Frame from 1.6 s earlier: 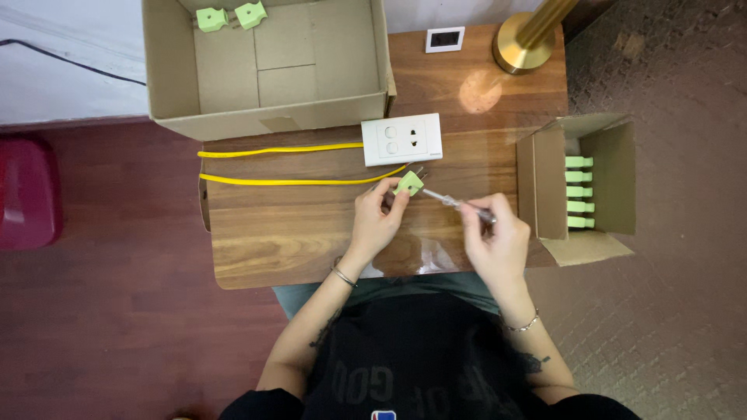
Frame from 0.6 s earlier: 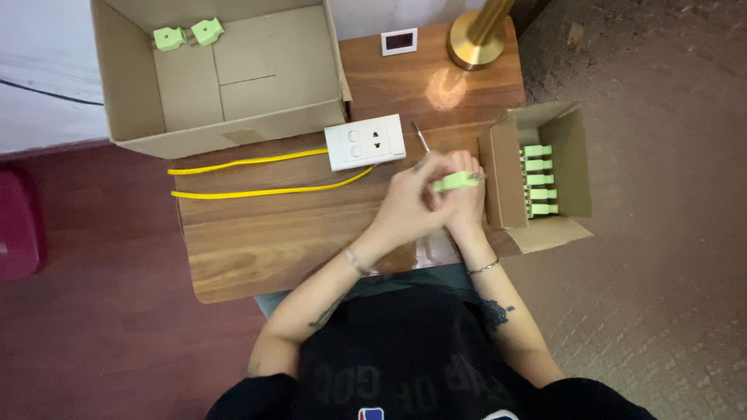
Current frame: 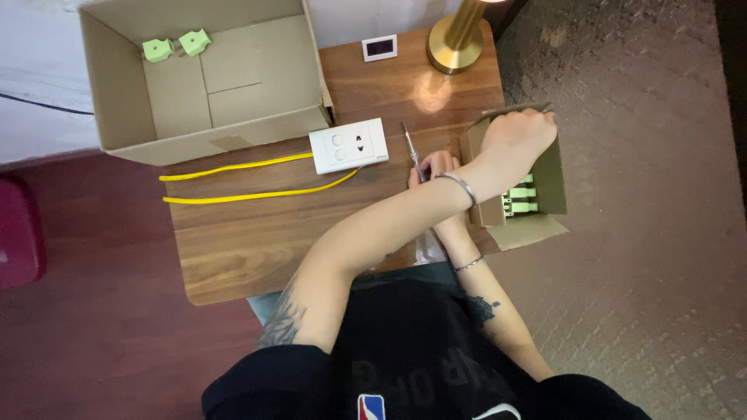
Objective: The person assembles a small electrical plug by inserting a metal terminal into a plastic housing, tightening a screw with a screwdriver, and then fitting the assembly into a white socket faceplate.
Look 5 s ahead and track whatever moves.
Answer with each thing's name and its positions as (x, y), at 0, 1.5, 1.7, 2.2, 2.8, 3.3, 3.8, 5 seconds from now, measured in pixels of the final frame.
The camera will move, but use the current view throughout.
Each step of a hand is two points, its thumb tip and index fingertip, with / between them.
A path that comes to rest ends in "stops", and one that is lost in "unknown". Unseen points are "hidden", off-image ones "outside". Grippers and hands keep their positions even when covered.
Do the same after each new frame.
clear-handled screwdriver: (413, 153) (414, 154) (413, 154) (412, 155) (412, 154) (421, 165) (398, 175) (384, 175)
light green plug: (194, 42) (205, 39) (210, 49) (295, 74) (371, 197) (364, 188) stops
left hand: (532, 130)/(537, 135) (197, 56)/(196, 45) (201, 60)/(198, 49) (288, 93)/(285, 70) (376, 211)/(377, 185) (371, 201)/(364, 182) stops
right hand: (417, 177)/(428, 170) (416, 167)/(422, 163) (414, 166)/(420, 161) (414, 168)/(420, 164) (414, 169)/(422, 161) (417, 169)/(426, 166) (378, 178)/(389, 174) (370, 176)/(386, 173)

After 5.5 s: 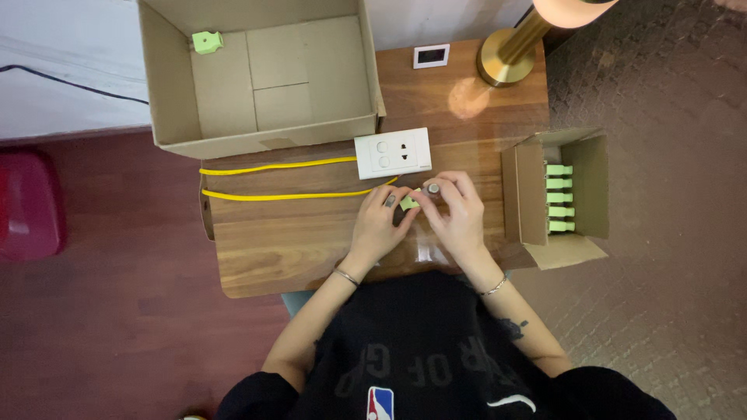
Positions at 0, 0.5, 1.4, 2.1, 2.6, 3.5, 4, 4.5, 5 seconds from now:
clear-handled screwdriver: (428, 191) (425, 201) (424, 198) (425, 195) (424, 191) (420, 194) (422, 195) (470, 177) (460, 156)
right hand: (413, 192)/(427, 187) (422, 201)/(413, 198) (427, 201)/(411, 190) (422, 202)/(413, 183) (427, 193)/(409, 182) (411, 205)/(407, 181) (415, 200)/(418, 186) (465, 179)/(473, 177) (460, 185)/(459, 181)

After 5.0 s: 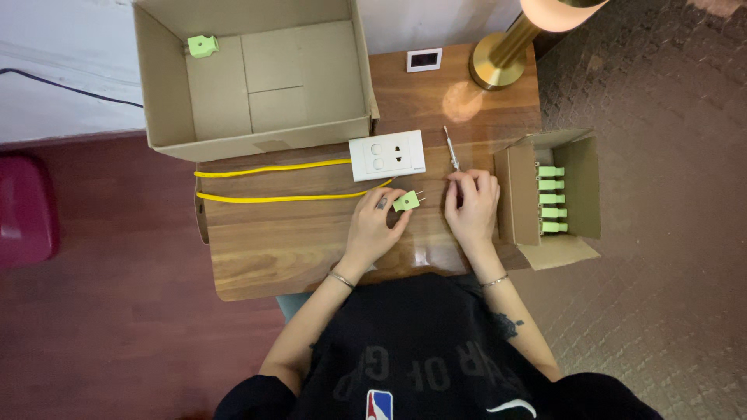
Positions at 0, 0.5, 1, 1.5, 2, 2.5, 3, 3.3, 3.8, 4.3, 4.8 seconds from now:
light green plug: (406, 202) (404, 214) stops
light green plug cover: hidden hidden hidden (404, 214) (417, 196) (412, 199) (418, 195) (422, 192) stops
left hand: (408, 211)/(404, 194) (403, 227)/(404, 206) (399, 229)/(396, 208) stops
right hand: (453, 185)/(452, 181) (420, 213)/(416, 200) (409, 226)/(408, 206) (412, 226)/(410, 205) (427, 201)/(423, 193) (426, 205)/(416, 195) (426, 202)/(421, 195) (430, 203)/(425, 195) (426, 211)/(424, 209) stops

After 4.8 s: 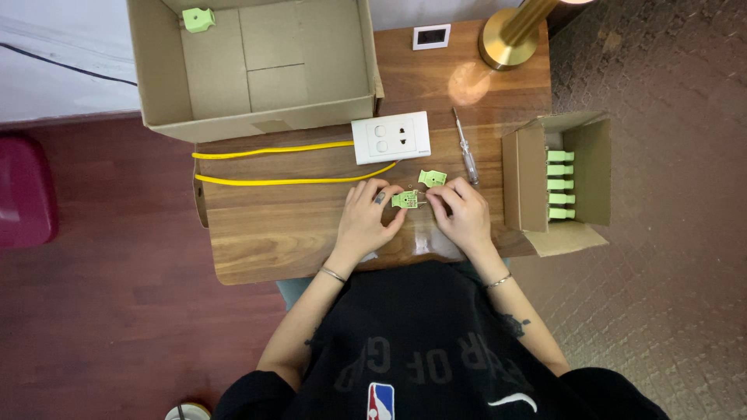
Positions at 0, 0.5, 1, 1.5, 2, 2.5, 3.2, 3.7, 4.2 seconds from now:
yellow cable: (296, 182) (296, 182) (296, 182) (296, 182) (296, 182) (295, 181) (292, 197) stops
left hand: (403, 212)/(401, 192) (403, 212)/(401, 192) (403, 213)/(401, 192) (403, 212)/(401, 192) (402, 214)/(399, 193) (375, 187)/(385, 172) (378, 199)/(383, 195) (384, 205)/(390, 205) (386, 204)/(387, 204)
right hand: (430, 196)/(428, 194) (428, 198)/(429, 196) (424, 203)/(423, 203) (429, 200)/(427, 199) (431, 197)/(430, 195) (415, 203)/(415, 191) stops

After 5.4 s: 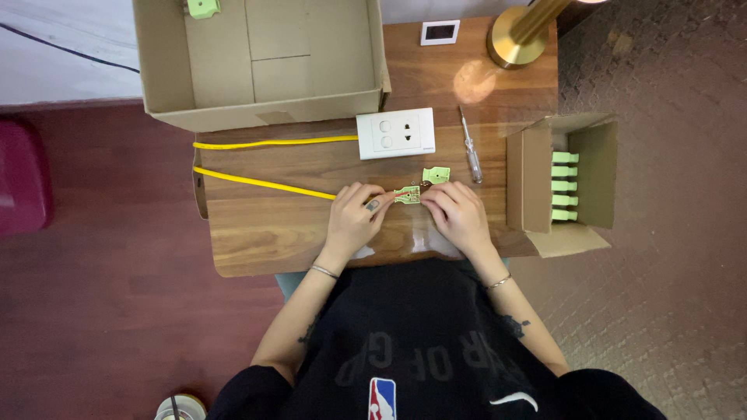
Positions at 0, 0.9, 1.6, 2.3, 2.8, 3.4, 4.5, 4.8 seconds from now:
right hand: (426, 200)/(423, 199) (434, 193)/(429, 191) (427, 192)/(428, 187) (427, 192)/(426, 190) (429, 192)/(421, 195) (432, 189)/(424, 188) (438, 175)/(442, 157) (438, 181)/(443, 160)

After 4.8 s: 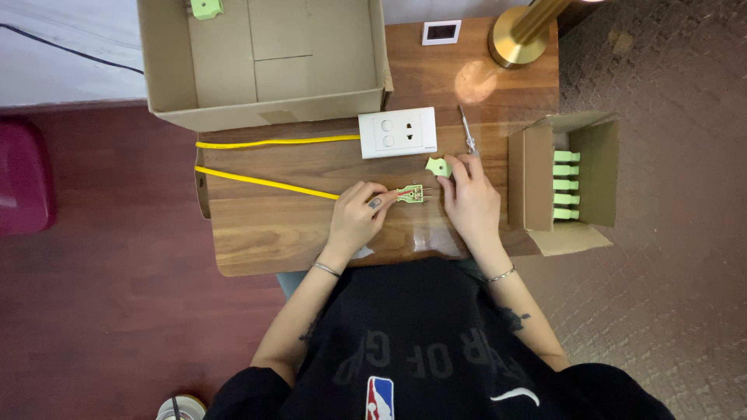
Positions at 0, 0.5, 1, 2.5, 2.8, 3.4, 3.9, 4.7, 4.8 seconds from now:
light green plug cover: (439, 167) (415, 192) (412, 193) (415, 193) (415, 195) hidden hidden hidden hidden
left hand: (392, 197)/(395, 196) (392, 197)/(398, 196) (392, 197)/(396, 195) (412, 199)/(412, 190) (414, 201)/(414, 193) (413, 200)/(411, 200) (416, 197)/(418, 196) (415, 201)/(418, 198) (413, 195)/(418, 192)
right hand: (440, 180)/(446, 160) (418, 202)/(418, 183) (416, 203)/(413, 185) (417, 203)/(420, 191) (417, 206)/(421, 194) (428, 204)/(432, 203) (433, 197)/(431, 193) (422, 200)/(422, 187) (421, 200)/(422, 187)

